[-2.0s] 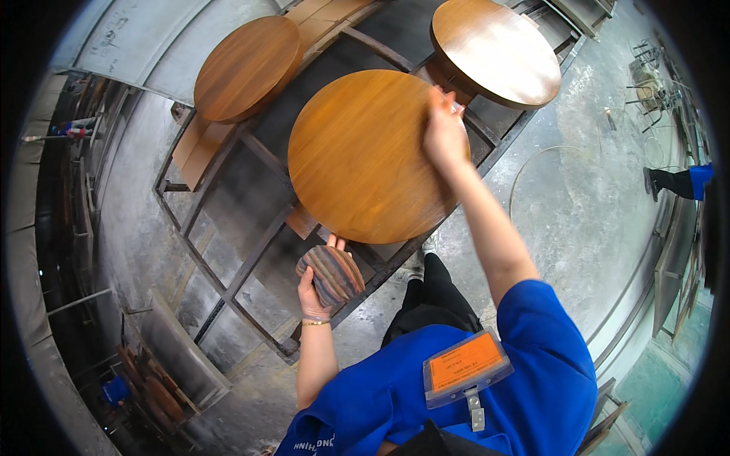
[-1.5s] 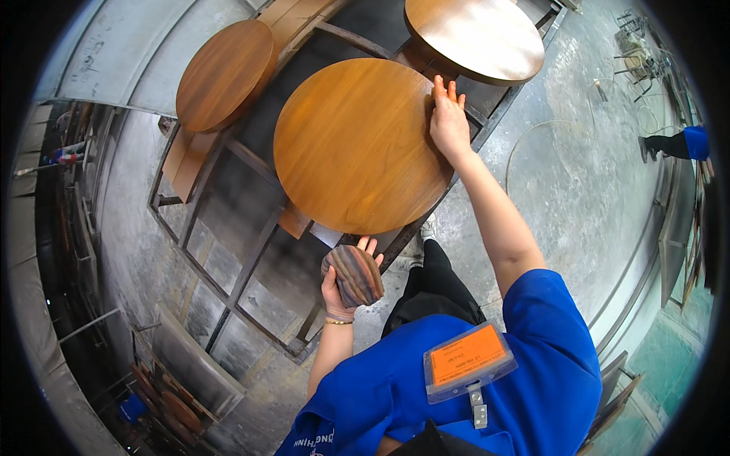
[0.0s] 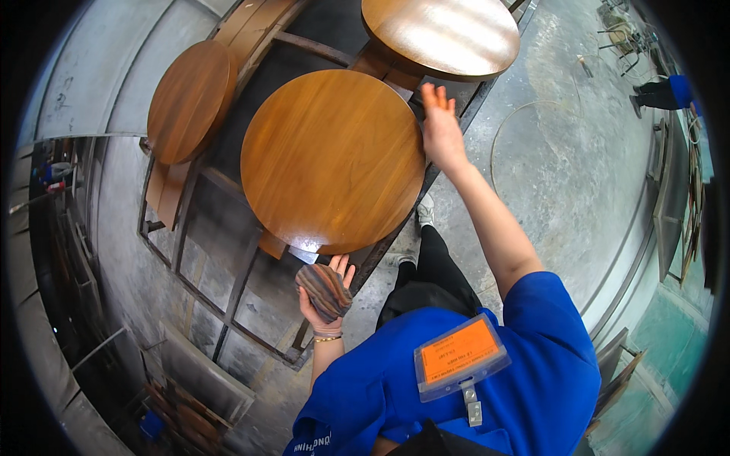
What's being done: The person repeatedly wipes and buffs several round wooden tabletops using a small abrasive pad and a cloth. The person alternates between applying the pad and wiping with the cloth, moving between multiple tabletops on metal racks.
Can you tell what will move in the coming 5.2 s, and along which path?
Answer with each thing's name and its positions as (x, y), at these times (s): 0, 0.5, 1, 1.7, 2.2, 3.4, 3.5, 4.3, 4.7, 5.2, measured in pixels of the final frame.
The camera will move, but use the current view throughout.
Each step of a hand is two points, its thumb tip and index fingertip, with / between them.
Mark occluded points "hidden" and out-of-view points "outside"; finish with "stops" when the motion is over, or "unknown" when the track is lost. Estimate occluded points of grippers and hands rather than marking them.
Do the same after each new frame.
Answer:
striped folded cloth: (325, 292) (328, 299) (332, 295) (339, 290) (342, 290) (318, 283) (309, 280) (309, 227) (396, 144) (416, 155)
small dark abrasive pad: (420, 106) hidden hidden hidden hidden (270, 152) (291, 130) outside outside outside
right hand: (430, 120)/(426, 86) (390, 205)/(364, 182) (370, 187)/(345, 169) (372, 85)/(359, 55) (320, 122)/(296, 102) (270, 173)/(243, 161) (293, 142)/(269, 132) outside outside outside

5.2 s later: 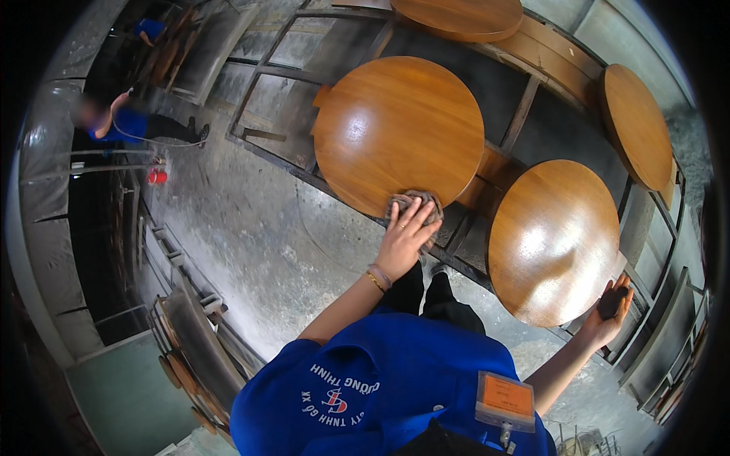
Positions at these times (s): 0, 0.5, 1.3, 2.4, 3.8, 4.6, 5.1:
striped folded cloth: (415, 217) (431, 201) (356, 103) (496, 152) (448, 266) (451, 265) (454, 260)
small dark abrasive pad: (611, 301) (608, 316) (602, 355) (598, 282) hidden hidden hidden
left hand: (410, 230)/(430, 216) (420, 215)/(444, 203) (365, 113)/(376, 93) (492, 148)/(502, 133) (458, 257)/(470, 230) (461, 257)/(472, 229) (463, 255)/(474, 227)
right hand: (625, 300)/(630, 287) (620, 318)/(626, 306) (612, 357)/(617, 349) (592, 283)/(602, 274) (577, 175)/(594, 153) (567, 210)/(586, 190) (567, 229)/(589, 211)

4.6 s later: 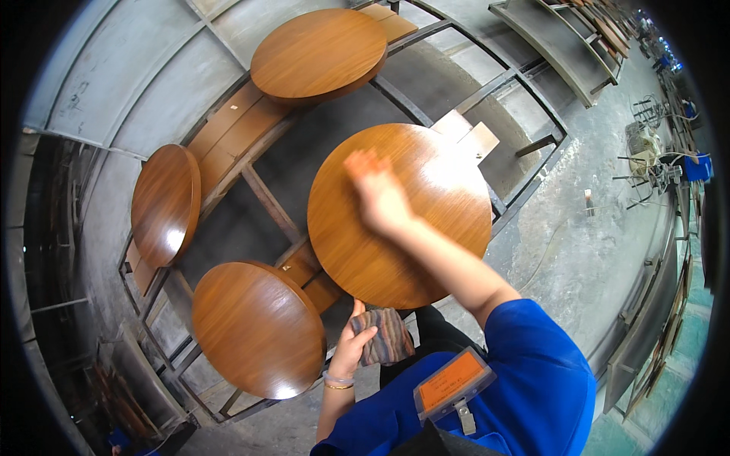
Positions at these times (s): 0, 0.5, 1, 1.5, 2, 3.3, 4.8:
striped folded cloth: (382, 336) (378, 333) (376, 333) (376, 335) (372, 333) (365, 331) (373, 328)
small dark abrasive pad: hidden hidden hidden hidden hidden (470, 208) (420, 194)
left hand: (375, 328)/(360, 299) (373, 327)/(358, 297) (370, 326)/(352, 296) (370, 327)/(352, 293) (365, 327)/(351, 293) (361, 325)/(352, 285) (368, 322)/(354, 281)
right hand: (370, 192)/(353, 164) (390, 197)/(377, 166) (426, 183)/(418, 150) (447, 189)/(442, 157) (450, 216)/(444, 181) (465, 220)/(467, 191) (418, 203)/(419, 176)

